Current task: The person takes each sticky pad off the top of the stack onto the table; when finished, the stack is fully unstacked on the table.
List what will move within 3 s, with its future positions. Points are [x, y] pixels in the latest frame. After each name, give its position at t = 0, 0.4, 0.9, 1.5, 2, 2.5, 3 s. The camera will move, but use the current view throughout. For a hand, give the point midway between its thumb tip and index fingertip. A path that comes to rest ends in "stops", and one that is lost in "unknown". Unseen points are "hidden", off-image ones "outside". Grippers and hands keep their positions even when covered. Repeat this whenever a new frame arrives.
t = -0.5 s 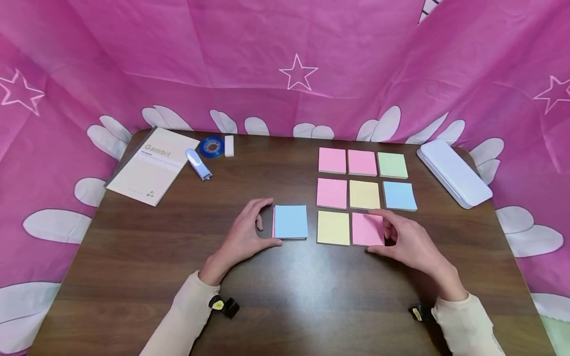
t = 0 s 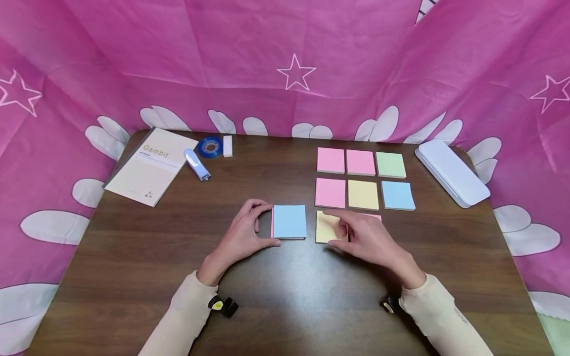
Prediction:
blue sticky pad: [289, 222] [289, 222] [292, 222] [295, 204] [293, 191] [291, 191] hidden
right hand: [316, 228] [292, 222] [291, 221] [293, 205] [292, 189] [293, 182] unknown

